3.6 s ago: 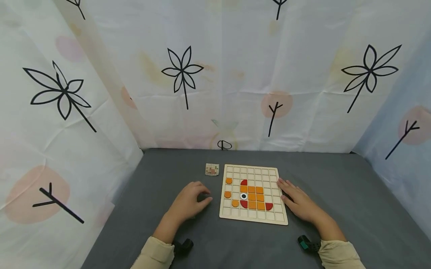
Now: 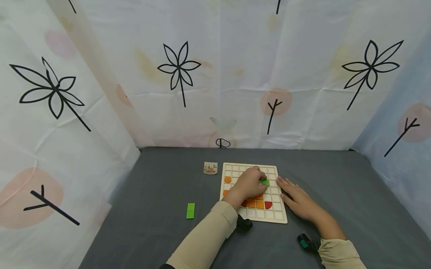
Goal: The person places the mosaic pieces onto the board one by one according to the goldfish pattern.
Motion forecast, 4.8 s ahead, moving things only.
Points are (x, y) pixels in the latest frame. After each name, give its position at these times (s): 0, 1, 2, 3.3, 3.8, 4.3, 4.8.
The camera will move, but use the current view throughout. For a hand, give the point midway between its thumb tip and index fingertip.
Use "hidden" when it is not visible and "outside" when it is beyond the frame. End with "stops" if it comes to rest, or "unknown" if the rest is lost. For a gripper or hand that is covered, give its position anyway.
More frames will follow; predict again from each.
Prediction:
green square tile: (191, 206) (191, 206) (191, 206) (192, 206) (193, 205) (194, 204) (212, 188)
left hand: (267, 183) (216, 187) (194, 209) (192, 207) (192, 207) (193, 206) (213, 191)

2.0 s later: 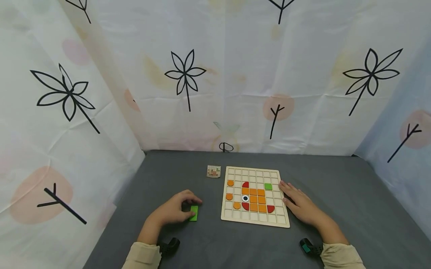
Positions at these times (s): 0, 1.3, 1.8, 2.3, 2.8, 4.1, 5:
green square tile: (195, 209) (195, 208) (196, 206) (197, 206) (215, 190) (266, 180) (268, 181)
left hand: (198, 210) (195, 209) (195, 209) (196, 208) (216, 193) (266, 181) (268, 184)

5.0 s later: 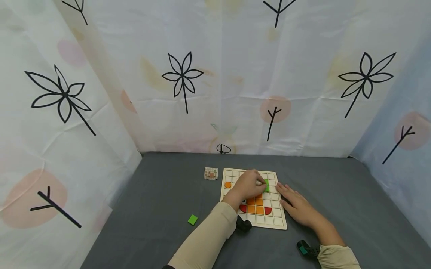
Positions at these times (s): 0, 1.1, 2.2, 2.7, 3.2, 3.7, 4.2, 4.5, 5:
green square tile: (193, 220) (193, 220) (193, 220) (193, 220) (193, 220) (193, 221) (196, 218) (206, 209) (238, 192)
left hand: (266, 186) (250, 188) (200, 204) (190, 225) (189, 229) (193, 224) (195, 222) (206, 214) (237, 196)

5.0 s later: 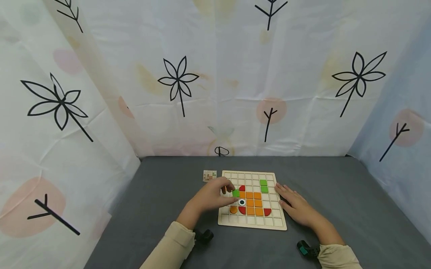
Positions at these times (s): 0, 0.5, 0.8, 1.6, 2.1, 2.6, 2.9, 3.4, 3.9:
green square tile: (236, 194) (257, 184) (263, 185) (265, 188) (270, 189) stops
left hand: (235, 198) (258, 187) (265, 187) (266, 191) (271, 191) stops

